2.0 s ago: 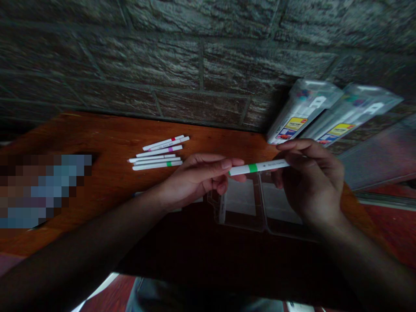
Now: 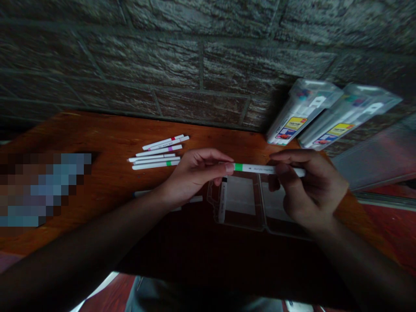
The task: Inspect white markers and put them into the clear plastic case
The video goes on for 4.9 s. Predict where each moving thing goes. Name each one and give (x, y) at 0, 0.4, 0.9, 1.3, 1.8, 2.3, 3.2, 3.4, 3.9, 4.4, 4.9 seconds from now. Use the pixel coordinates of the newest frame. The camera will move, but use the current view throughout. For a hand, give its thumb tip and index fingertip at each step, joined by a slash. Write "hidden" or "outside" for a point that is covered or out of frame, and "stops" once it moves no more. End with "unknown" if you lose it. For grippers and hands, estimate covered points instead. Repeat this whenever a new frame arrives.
white marker with green band: (260, 169) (252, 168) (249, 176) (249, 177) (249, 177) (247, 176) (248, 177) stops
left hand: (237, 168)/(234, 164) (237, 168)/(234, 163) (240, 178)/(239, 174) (242, 179)/(241, 177) (240, 178)/(236, 176) (238, 173)/(233, 172) (238, 179)/(236, 178) (238, 178)/(237, 180) (238, 184)/(239, 178) (240, 178)/(235, 181) (238, 184)/(237, 180)

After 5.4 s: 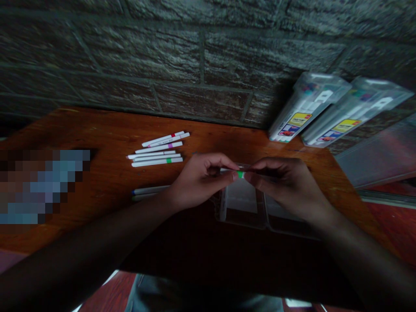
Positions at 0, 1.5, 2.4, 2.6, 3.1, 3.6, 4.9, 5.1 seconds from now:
white marker with green band: (250, 176) (235, 164) (232, 158) (232, 158) (234, 159) (236, 158) (247, 188) (239, 174)
left hand: (241, 178)/(239, 174) (227, 154)/(228, 158) (216, 146)/(217, 148) (216, 147)/(217, 148) (219, 147)/(218, 150) (221, 146)/(218, 151) (251, 193)/(257, 180) (246, 175)/(250, 164)
right hand: (245, 176)/(243, 178) (246, 172)/(242, 169) (254, 179)/(248, 156) (253, 182)/(250, 157) (255, 182)/(254, 157) (259, 172)/(255, 159) (244, 180)/(236, 177) (240, 183)/(234, 180)

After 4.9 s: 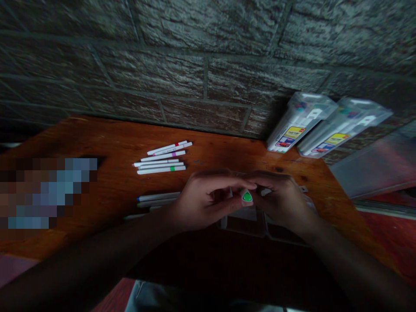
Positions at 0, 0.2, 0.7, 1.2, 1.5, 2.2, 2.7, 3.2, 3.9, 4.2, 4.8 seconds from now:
white marker with green band: (247, 197) (239, 183) (242, 183) (251, 199) (251, 201) (250, 201) (233, 167) (256, 174) (248, 202) (248, 202) (256, 186)
left hand: (250, 202)/(255, 189) (246, 184)/(249, 174) (245, 186)/(250, 179) (252, 206)/(260, 197) (253, 206)/(263, 199) (250, 205)/(259, 197) (230, 156)/(226, 158) (240, 186)/(238, 183) (241, 197)/(243, 192) (241, 197)/(243, 193) (239, 189)/(242, 184)
right hand: (244, 189)/(236, 186) (240, 191)/(234, 188) (241, 192)/(234, 191) (243, 194)/(238, 195) (243, 193)/(236, 193) (243, 193)/(236, 193) (245, 184)/(242, 185) (266, 171)/(269, 175) (253, 209)/(255, 201) (253, 208)/(254, 200) (261, 189)/(272, 186)

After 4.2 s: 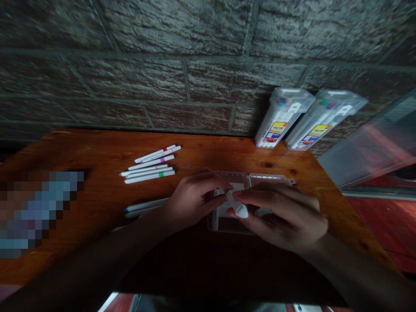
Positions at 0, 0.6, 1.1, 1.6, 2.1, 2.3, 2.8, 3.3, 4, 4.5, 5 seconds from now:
white marker with green band: (234, 202) (241, 185) (224, 171) (233, 196) (228, 194) (227, 196) (224, 198) (224, 199) (223, 198) stops
left hand: (229, 197)/(231, 193) (226, 189)/(229, 184) (215, 162)/(217, 162) (225, 181)/(227, 160) (233, 227)/(228, 224) (229, 243)/(230, 232) (226, 233)/(213, 232) (226, 234)/(215, 230) (226, 233)/(215, 230) stops
right hand: (237, 208)/(235, 200) (244, 187)/(253, 184) (235, 179)/(243, 181) (228, 195)/(221, 166) (223, 193)/(228, 170) (223, 193)/(225, 172) (222, 192)/(220, 175) (222, 190)/(218, 182) (222, 191)/(219, 187) (226, 190)/(222, 182) (226, 189)/(219, 182)

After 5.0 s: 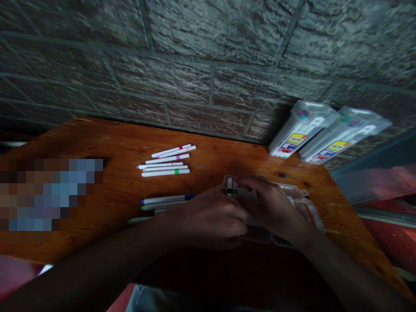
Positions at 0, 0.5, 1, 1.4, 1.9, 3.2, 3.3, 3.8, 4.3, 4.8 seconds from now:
white marker with green band: (235, 199) (235, 199) (237, 206) (239, 212) stops
white marker with thin dark ring: (185, 212) (185, 212) (185, 212) (185, 212) (185, 212) (185, 212) (185, 212) (187, 208) (201, 185) (243, 169)
left hand: (239, 236)/(230, 233) (239, 236)/(230, 233) (247, 243)/(243, 230) (230, 168)/(229, 176) (180, 199)/(184, 195) (171, 220)/(177, 216) (172, 213)/(177, 212) (185, 207)/(189, 211) (201, 186)/(198, 189) (253, 173)/(243, 171)
right hand: (240, 194)/(233, 186) (240, 194)/(234, 187) (244, 193)/(237, 186) (251, 184)/(246, 179) (254, 182)/(247, 184) (250, 184)/(243, 188) (250, 185)/(243, 188) (251, 184)/(244, 188) (254, 180)/(248, 184) (252, 186)/(244, 174)

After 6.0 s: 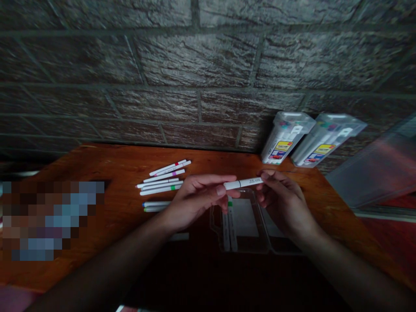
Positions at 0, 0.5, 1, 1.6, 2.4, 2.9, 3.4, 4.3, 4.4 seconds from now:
left hand: (230, 191)/(236, 178) (234, 199)/(237, 182) (229, 185)/(235, 183) (230, 190)/(231, 181) (222, 181)/(227, 174) (223, 183)/(230, 171) (224, 181)/(230, 175) (231, 192)/(237, 179) (230, 190)/(235, 178)
right hand: (261, 174)/(259, 176) (261, 174)/(260, 177) (262, 175)/(262, 177) (262, 174)/(261, 180) (260, 175)/(257, 179) (258, 176)/(257, 180) (256, 177)/(257, 182) (254, 180)/(256, 184) (253, 180)/(255, 184)

